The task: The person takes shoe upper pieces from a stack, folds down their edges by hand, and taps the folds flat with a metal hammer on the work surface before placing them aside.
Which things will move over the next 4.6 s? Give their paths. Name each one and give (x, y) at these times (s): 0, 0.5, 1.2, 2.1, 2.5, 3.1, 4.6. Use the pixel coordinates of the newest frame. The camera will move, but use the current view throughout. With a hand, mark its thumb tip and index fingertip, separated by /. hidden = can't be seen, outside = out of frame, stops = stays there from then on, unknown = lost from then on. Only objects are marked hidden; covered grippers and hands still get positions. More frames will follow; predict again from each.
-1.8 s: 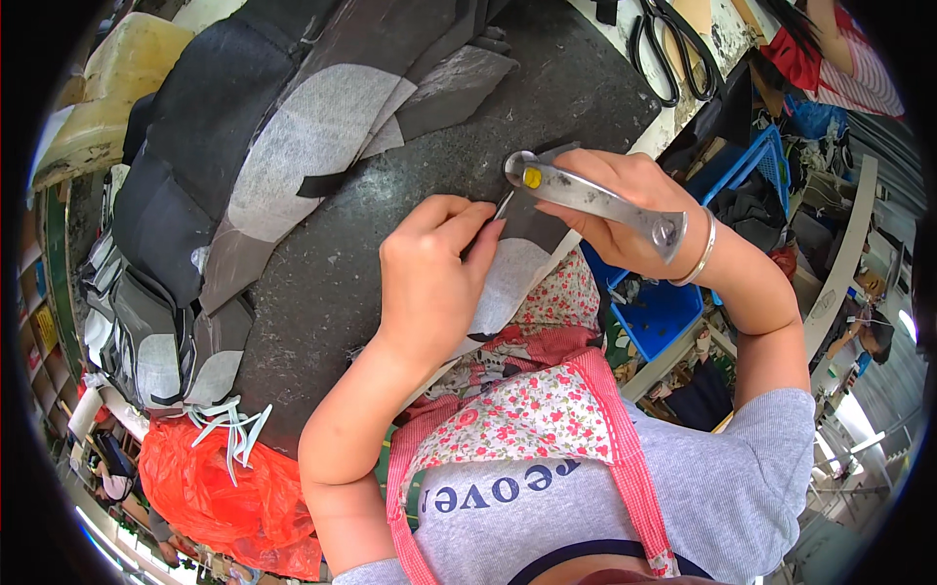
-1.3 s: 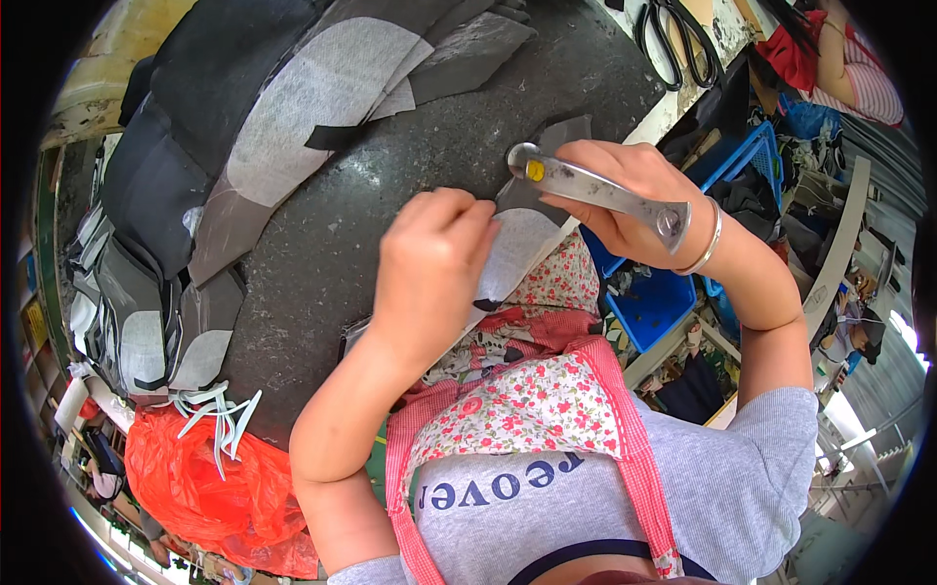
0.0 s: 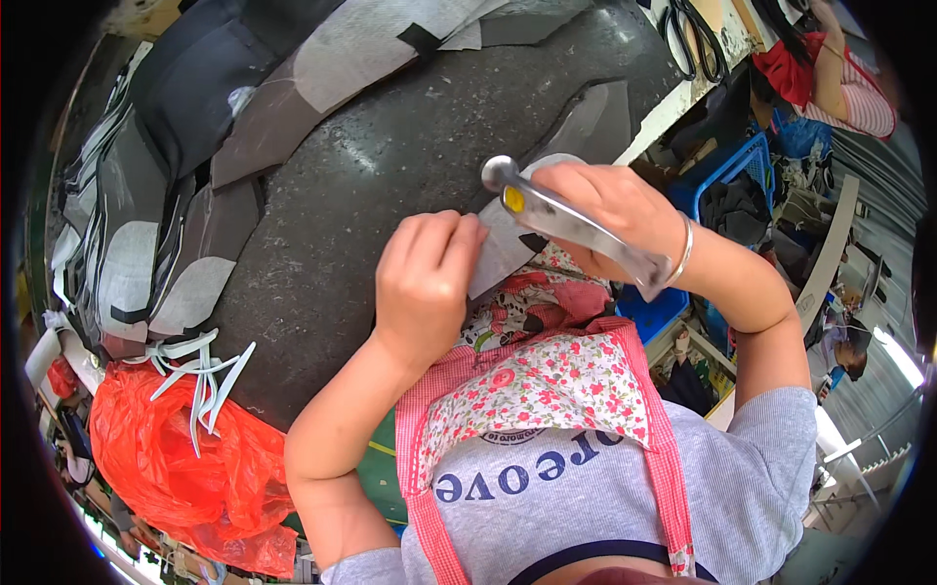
metal hammer with wooden handle: (556, 221) (515, 262) (495, 267) (475, 286) (467, 277) (801, 140) (435, 300)
dark shoe upper with white patch: (505, 246) (493, 259) (500, 224) (505, 218) (521, 204) (604, 50) (377, 15)
left hand: (467, 240)/(464, 219) (438, 273)/(439, 246) (411, 285)/(404, 271) (407, 306)/(398, 288) (413, 312)/(403, 292) (539, 132)/outside (418, 320)/(414, 297)
right hand: (549, 241)/(533, 187) (523, 276)/(498, 232) (495, 292)/(473, 251) (470, 295)/(446, 271) (476, 297)/(440, 266) (785, 133)/(759, 117) (451, 307)/(441, 279)

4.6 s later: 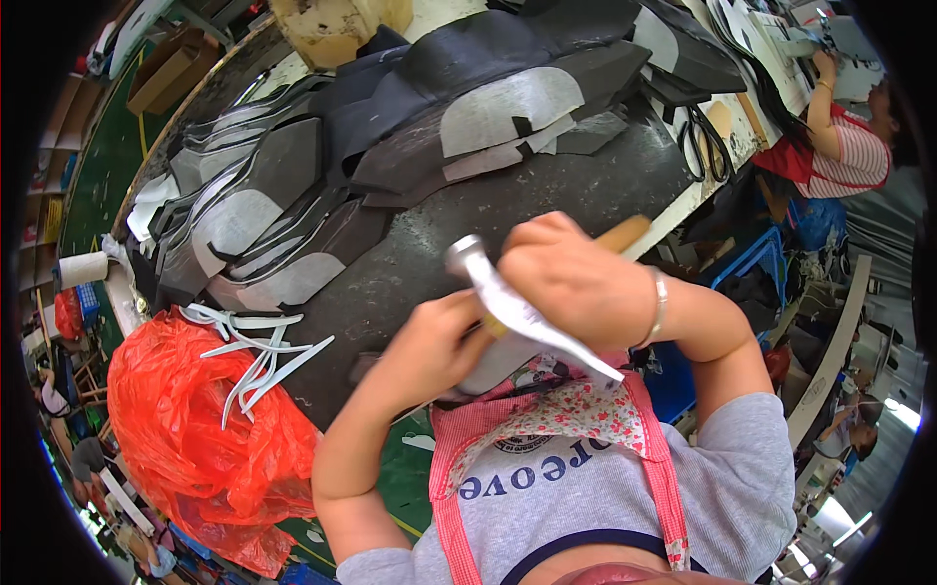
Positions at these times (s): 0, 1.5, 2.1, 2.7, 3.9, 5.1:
metal hammer with wooden handle: (515, 309) (642, 229) (618, 261) (613, 269) (565, 296) (523, 325)
dark shoe upper with white patch: (490, 366) (577, 272) (578, 278) (550, 289) (527, 311) (505, 308)
left hand: (492, 332)/(492, 316) (582, 243)/(588, 224) (563, 261)/(570, 244) (540, 273)/(539, 256) (510, 296)/(508, 281) (449, 322)/(449, 304)
right hand: (524, 316)/(523, 293) (629, 250)/(620, 227) (623, 271)/(622, 240) (612, 289)/(605, 247) (564, 313)/(557, 274) (523, 349)/(517, 308)

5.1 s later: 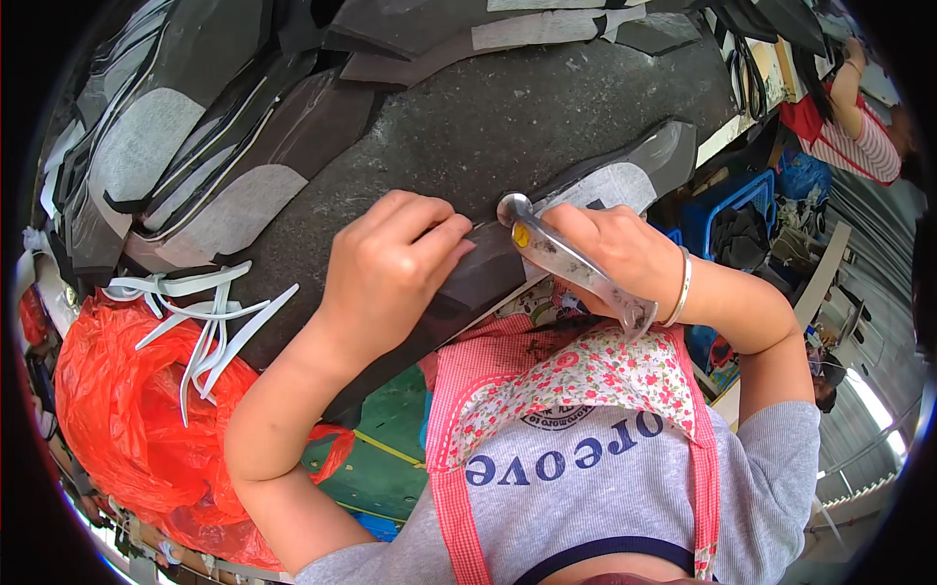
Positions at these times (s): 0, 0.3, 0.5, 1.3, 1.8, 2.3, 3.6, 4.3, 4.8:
metal hammer with wooden handle: (559, 257) (547, 260) (530, 266) (533, 253) (810, 179) (822, 169) (161, 354) (716, 137) (702, 166)
dark shoe upper with white patch: (539, 234) (540, 221) (542, 215) (565, 201) (671, 174) outside stops
dark shoe upper with white patch: hidden hidden hidden hidden (138, 150) (138, 150) (92, 320) (606, 209) (611, 215)
left hand: (456, 251)/(459, 227) (451, 254)/(455, 233) (446, 254)/(449, 232) (456, 281)/(441, 247) (650, 232)/(666, 145) (577, 26)/outside (132, 298)/(99, 295) (621, 155)/(628, 119) (622, 153)/(636, 135)
right hand: (557, 286)/(555, 235) (548, 280)/(540, 232) (535, 283)/(525, 236) (534, 271)/(518, 228) (787, 169)/(769, 150) (810, 166)/(789, 145) (206, 272)/(180, 240) (717, 150)/(720, 119) (686, 178)/(686, 153)

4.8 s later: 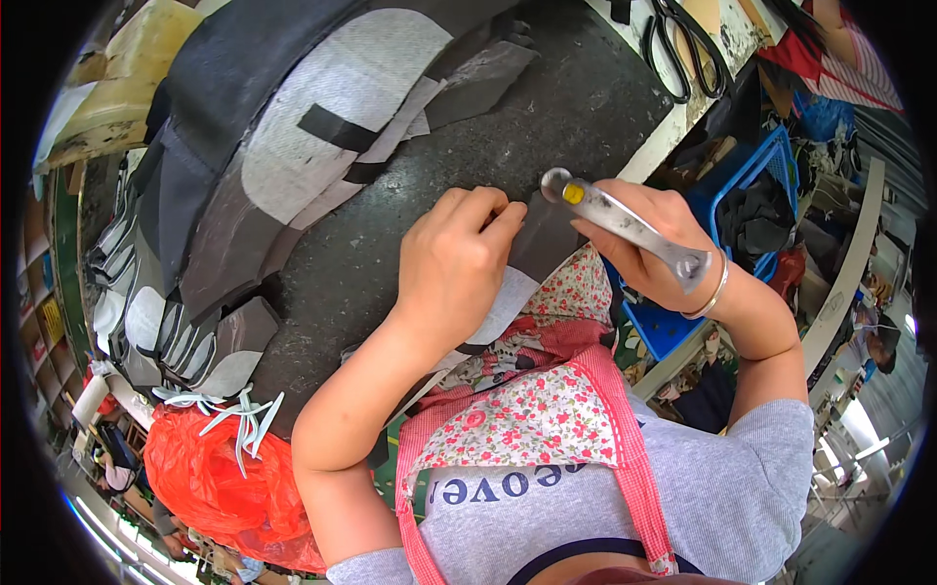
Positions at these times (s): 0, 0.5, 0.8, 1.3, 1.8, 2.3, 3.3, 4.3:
metal hammer with wooden handle: (609, 216) (583, 236) (578, 229) (554, 275) (547, 295) (508, 308) (456, 359) (440, 370)
dark shoe upper with white patch: (501, 304) (518, 293) (506, 301) (507, 303) (488, 313) (462, 334) (433, 363) (425, 342)
left hand: (508, 230)/(517, 207) (505, 245)/(509, 224) (496, 263)/(503, 241) (484, 280)/(491, 254) (458, 310)/(463, 285) (434, 323)/(434, 309) (406, 356)/(408, 341) (384, 369)/(372, 359)
right hand: (589, 237)/(579, 211) (572, 257)/(563, 220) (567, 243)/(551, 223) (562, 284)/(547, 248) (540, 297)/(526, 268) (516, 327)/(500, 290) (469, 368)/(448, 345) (450, 380)/(427, 357)

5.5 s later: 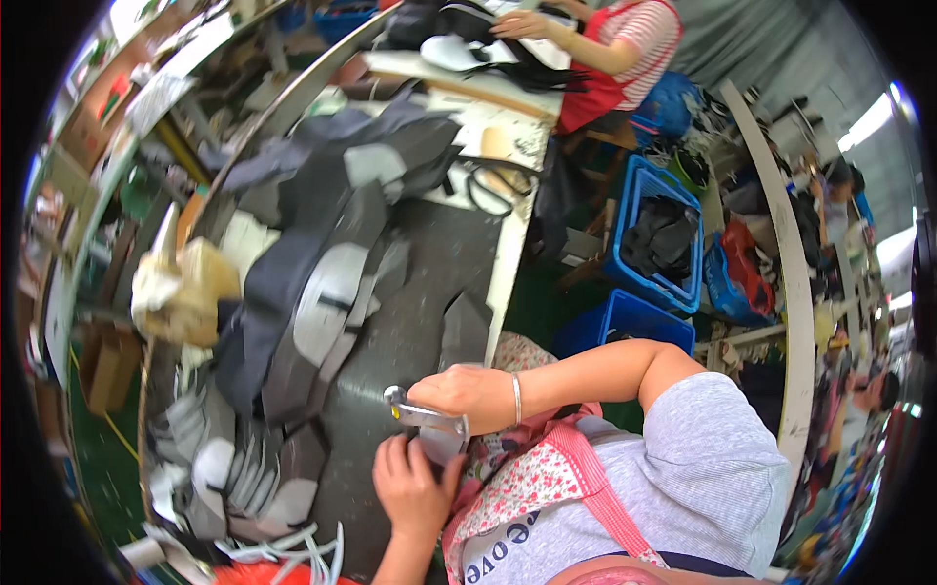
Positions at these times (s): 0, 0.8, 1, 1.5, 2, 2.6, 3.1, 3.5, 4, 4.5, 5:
metal hammer with wooden handle: (422, 417) (544, 249) (412, 350) (296, 314) (286, 329) (399, 428) (480, 270) (482, 280) (483, 283) (469, 269) (470, 283)
dark shoe upper with white patch: (447, 417) (357, 260) (357, 260) (344, 234) (324, 252) stops
dark shoe upper with white patch: (212, 471) (212, 471) (212, 471) (218, 450) (225, 467) (410, 478) (455, 361) (447, 368) (441, 366) (444, 357) (450, 351)
stack of dark shoe uppers: (307, 271) (307, 271) (307, 271) (326, 215) (308, 238) stops
left hand: (455, 458)/(421, 442) (369, 308)/(323, 277) (293, 454)/(255, 452) (213, 455)/(187, 456) (224, 462)/(201, 482) (399, 459)/(389, 444) (447, 318)/(427, 295) (442, 321)/(431, 303) (440, 328)/(432, 308) (440, 335)/(436, 309) (442, 338)/(439, 315)
right hand: (439, 420)/(416, 402) (516, 262)/(519, 259) (400, 355)/(399, 337) (285, 306)/(288, 295) (278, 326)/(278, 316) (404, 417)/(397, 403) (477, 270)/(470, 253) (476, 301)/(470, 288) (478, 301)/(470, 292) (464, 288)/(453, 276) (469, 301)/(455, 290)

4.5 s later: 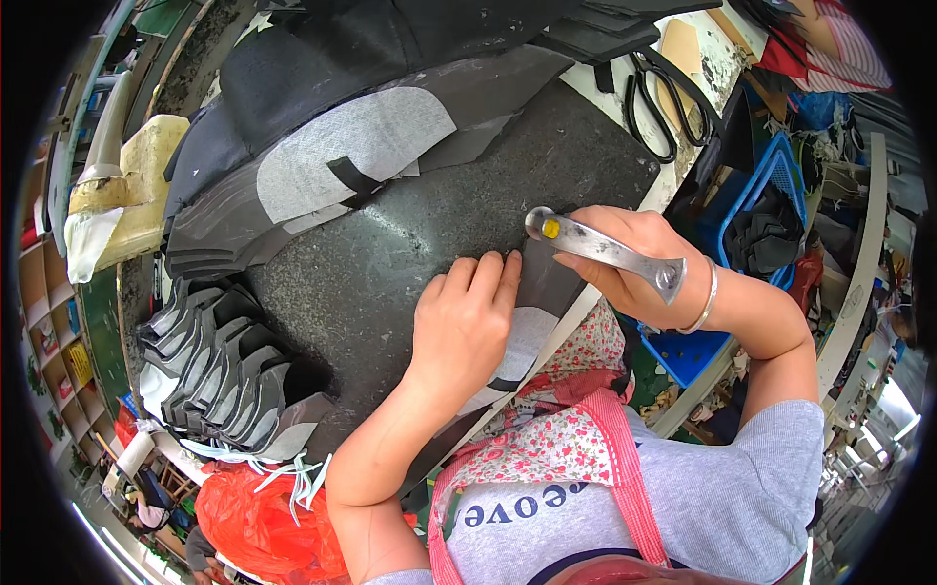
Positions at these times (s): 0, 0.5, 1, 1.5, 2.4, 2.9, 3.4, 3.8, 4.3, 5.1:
metal hammer with wooden handle: (589, 243) (578, 255) (565, 277) (559, 314) (535, 340) (531, 341) (511, 359) (503, 381) (479, 415) (471, 412)
dark shoe upper with white patch: (505, 355) (507, 351) (507, 365) (486, 391) (459, 421) (437, 431) (420, 446) (396, 454) (382, 456) (365, 462)
left hand: (504, 294)/(512, 258) (507, 299)/(514, 269) (507, 325)/(508, 290) (498, 329)/(499, 313) (480, 366)/(478, 341) (474, 366)/(462, 356) (461, 382)/(452, 370) (440, 396)/(436, 386) (431, 404)/(425, 396) (418, 421)/(412, 404)
right hand: (569, 268)/(562, 243) (566, 280)/(553, 256) (573, 298)/(558, 261) (565, 319)/(544, 290) (515, 337)/(497, 319) (519, 358)/(506, 344) (522, 375)/(489, 344) (506, 396)/(481, 370) (485, 420)/(465, 393) (483, 418)/(451, 396)

